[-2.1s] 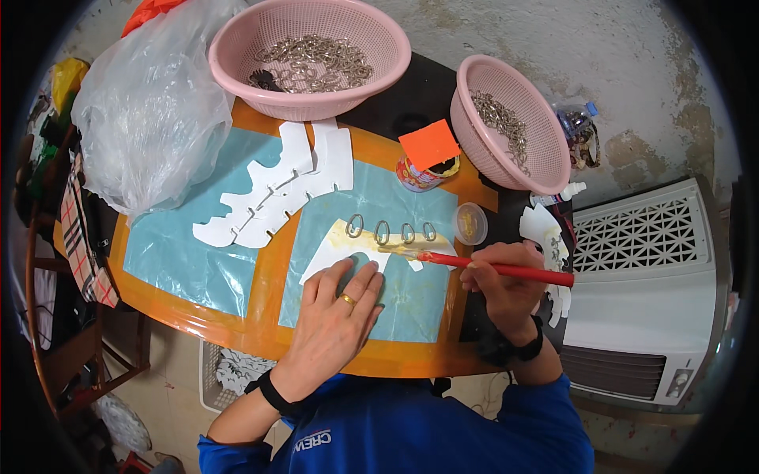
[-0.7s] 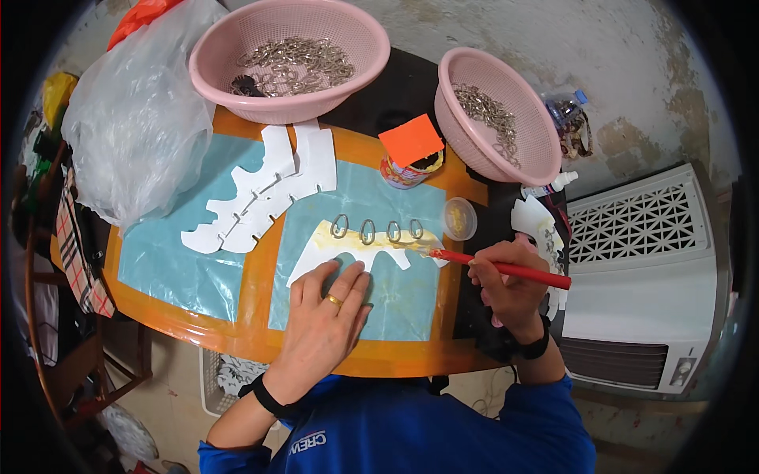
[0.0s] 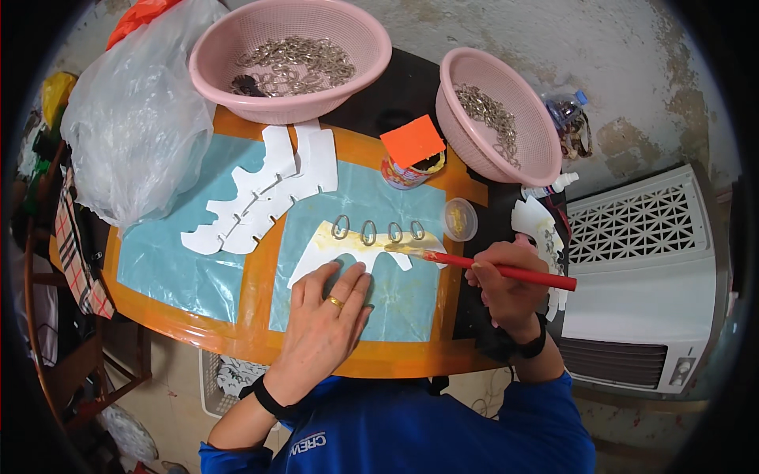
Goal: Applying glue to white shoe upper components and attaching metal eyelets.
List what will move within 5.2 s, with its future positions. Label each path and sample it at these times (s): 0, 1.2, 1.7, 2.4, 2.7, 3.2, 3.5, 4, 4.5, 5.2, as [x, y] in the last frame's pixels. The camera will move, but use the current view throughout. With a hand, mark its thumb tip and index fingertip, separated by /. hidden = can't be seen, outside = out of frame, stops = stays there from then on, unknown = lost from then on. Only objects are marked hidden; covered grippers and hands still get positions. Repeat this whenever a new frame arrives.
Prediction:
red-handled glue brush: [484, 265] [493, 260] [502, 254] [497, 282] [496, 286] [523, 285] [432, 277] [404, 275] [423, 283] [500, 284]
right hand: [470, 265]/[476, 262] [486, 261]/[488, 259] [501, 249]/[501, 249] [478, 287]/[490, 278] [489, 301]/[492, 291] [514, 327]/[533, 327] [428, 299]/[429, 284] [403, 293]/[396, 282] [425, 303]/[420, 292] [504, 302]/[506, 283]

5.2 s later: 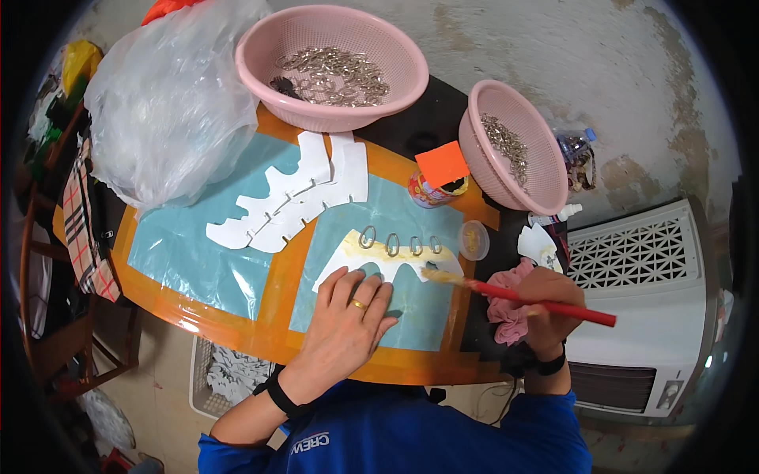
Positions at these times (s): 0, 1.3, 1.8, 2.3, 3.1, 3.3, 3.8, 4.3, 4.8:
red-handled glue brush: [517, 296] [493, 257] [489, 253] [499, 265] [499, 265] [499, 265] [499, 265] [490, 259] [521, 259]
white notched shoe upper piece without eyelets: [279, 192] [279, 192] [275, 183] [275, 269] [408, 315] stops
small clear plastic cup: [473, 239] [473, 239] [473, 239] [473, 239] [473, 239] [473, 239] [473, 239] [473, 239] [485, 224]
right hand: [520, 312]/[521, 297] [502, 289]/[493, 265] [508, 278]/[493, 258] [447, 340]/[450, 318] [451, 330]/[442, 319] [445, 331]/[434, 319] [471, 334]/[457, 320] [502, 301]/[489, 292] [529, 289]/[535, 272]

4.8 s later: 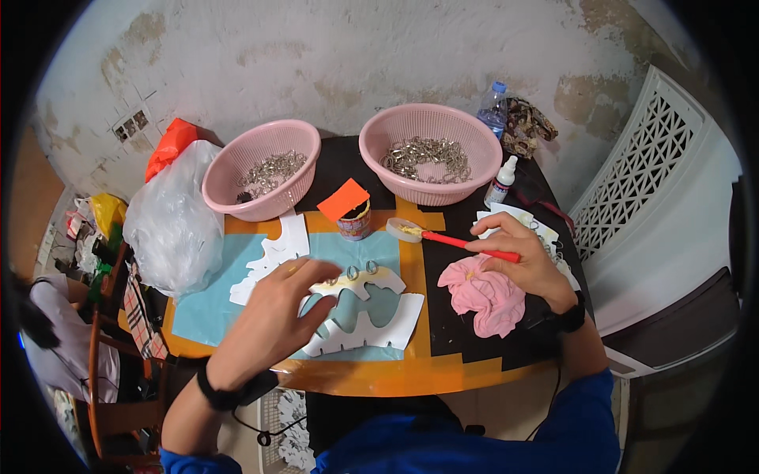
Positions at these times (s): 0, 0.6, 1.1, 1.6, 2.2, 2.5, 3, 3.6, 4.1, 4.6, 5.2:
red-handled glue brush: [460, 243] [475, 246] [534, 193] [440, 193] [380, 188] [379, 180] [377, 177] [382, 183] [431, 181] [436, 175] [421, 237]
small clear plastic cup: [403, 230] [415, 240] [413, 239] [420, 242] stops
left hand: [332, 303]/[337, 273] [414, 265]/[410, 204] [411, 268]/[403, 205] [293, 372]/[285, 343] [292, 365]/[286, 344] [288, 358]/[284, 339] [271, 287]/[275, 241] [319, 250]/[344, 214] [315, 243]/[343, 214] [313, 231]/[345, 214] [292, 225]/[313, 195]
right hand: [482, 267]/[471, 248] [490, 255]/[487, 243] [589, 196]/[576, 191] [475, 183]/[474, 171] [389, 180]/[388, 174] [389, 165]/[384, 159] [373, 166]/[375, 162] [379, 171]/[383, 168] [465, 146]/[460, 152] [487, 145]/[476, 149] [480, 180]/[462, 182]

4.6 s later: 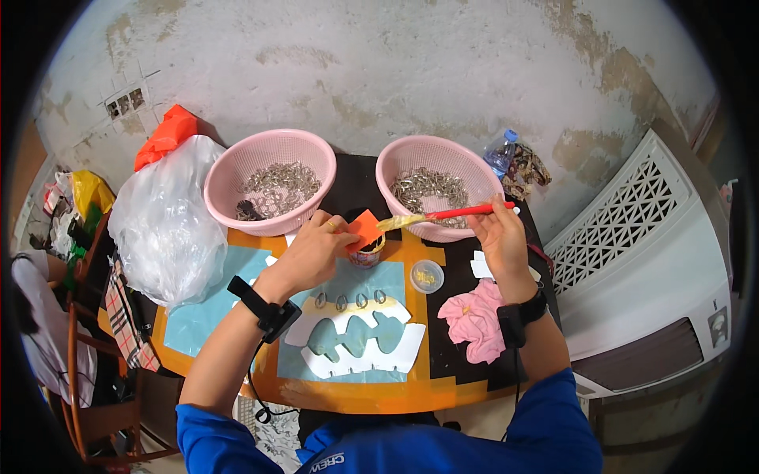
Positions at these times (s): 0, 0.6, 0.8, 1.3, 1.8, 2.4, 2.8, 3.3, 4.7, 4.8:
red-handled glue brush: [446, 214] [432, 277] [411, 331] [387, 351] [381, 360] [397, 360] [412, 359] [408, 347] [446, 359] [454, 354]
left hand: [326, 254]/[358, 241] [311, 251]/[336, 224] [278, 347]/[297, 331] [289, 369]/[313, 347] [292, 370]/[311, 346] [292, 370]/[311, 346] [292, 372]/[311, 349] [295, 374]/[312, 349] [291, 362]/[311, 341] [292, 361]/[311, 339]
right hand: [500, 197]/[488, 198] [499, 238]/[480, 235] [464, 302]/[453, 296] [424, 343]/[426, 331] [418, 358]/[422, 352] [432, 358]/[438, 360] [447, 352]/[452, 343] [450, 323]/[448, 320] [481, 392]/[487, 387] [491, 385]/[501, 379]

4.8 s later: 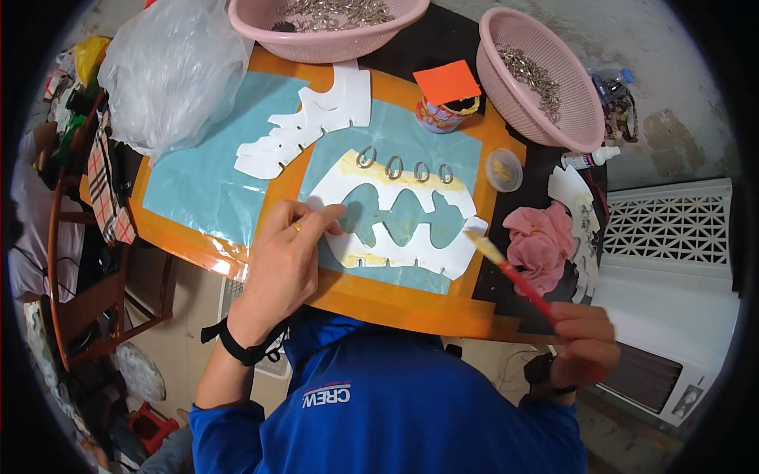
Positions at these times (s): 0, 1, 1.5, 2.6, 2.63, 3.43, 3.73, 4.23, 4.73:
red-handled glue brush: [528, 292] [538, 101] [514, 97] [549, 112] [550, 109] [630, 81] [637, 148] [568, 211] [499, 245]
left hand: [306, 238]/[341, 212] [383, 115]/[436, 80] [385, 113]/[433, 83] [396, 104]/[433, 87] [398, 103]/[434, 87] [404, 86]/[426, 79] [404, 88]/[432, 80] [407, 80]/[428, 71] [303, 238]/[367, 216]
right hand: [559, 350]/[567, 345] [551, 104]/[554, 89] [523, 93]/[525, 86] [606, 124]/[597, 119] [606, 124]/[597, 119] [662, 121]/[653, 108] [661, 167]/[651, 155] [625, 213]/[616, 206] [573, 231]/[558, 227]

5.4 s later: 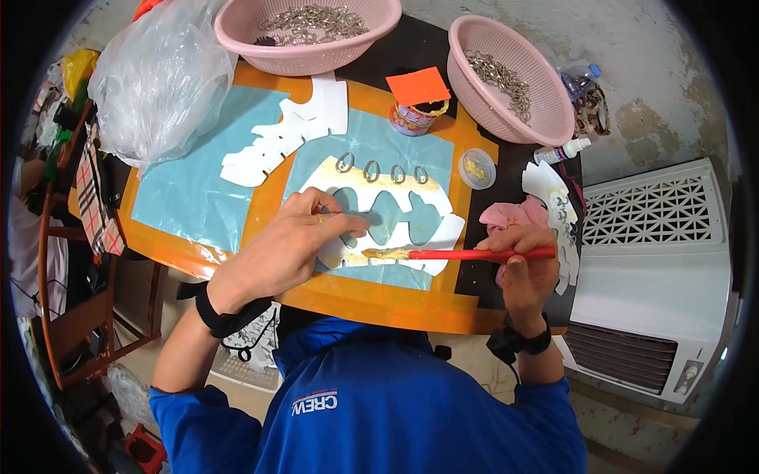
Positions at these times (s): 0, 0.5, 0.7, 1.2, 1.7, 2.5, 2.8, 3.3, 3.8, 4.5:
red-handled glue brush: [460, 254] [480, 263] [484, 266] [491, 268] [483, 265] [499, 274] [507, 280] [531, 286] [500, 291] [494, 304]
left hand: [308, 247]/[362, 230] [314, 243]/[367, 220] [315, 242]/[368, 220] [324, 246]/[380, 222] [341, 247]/[394, 228] [348, 245]/[398, 220] [347, 245]/[397, 222] [352, 243]/[398, 227] [373, 232]/[423, 221] [384, 234]/[435, 227]
right hand: [512, 256]/[516, 247] [525, 271]/[537, 262] [527, 274]/[541, 265] [537, 271]/[545, 264] [534, 259]/[535, 256] [550, 268]/[550, 270] [551, 285]/[558, 283] [586, 301]/[588, 295] [533, 309]/[545, 308] [511, 335]/[524, 342]

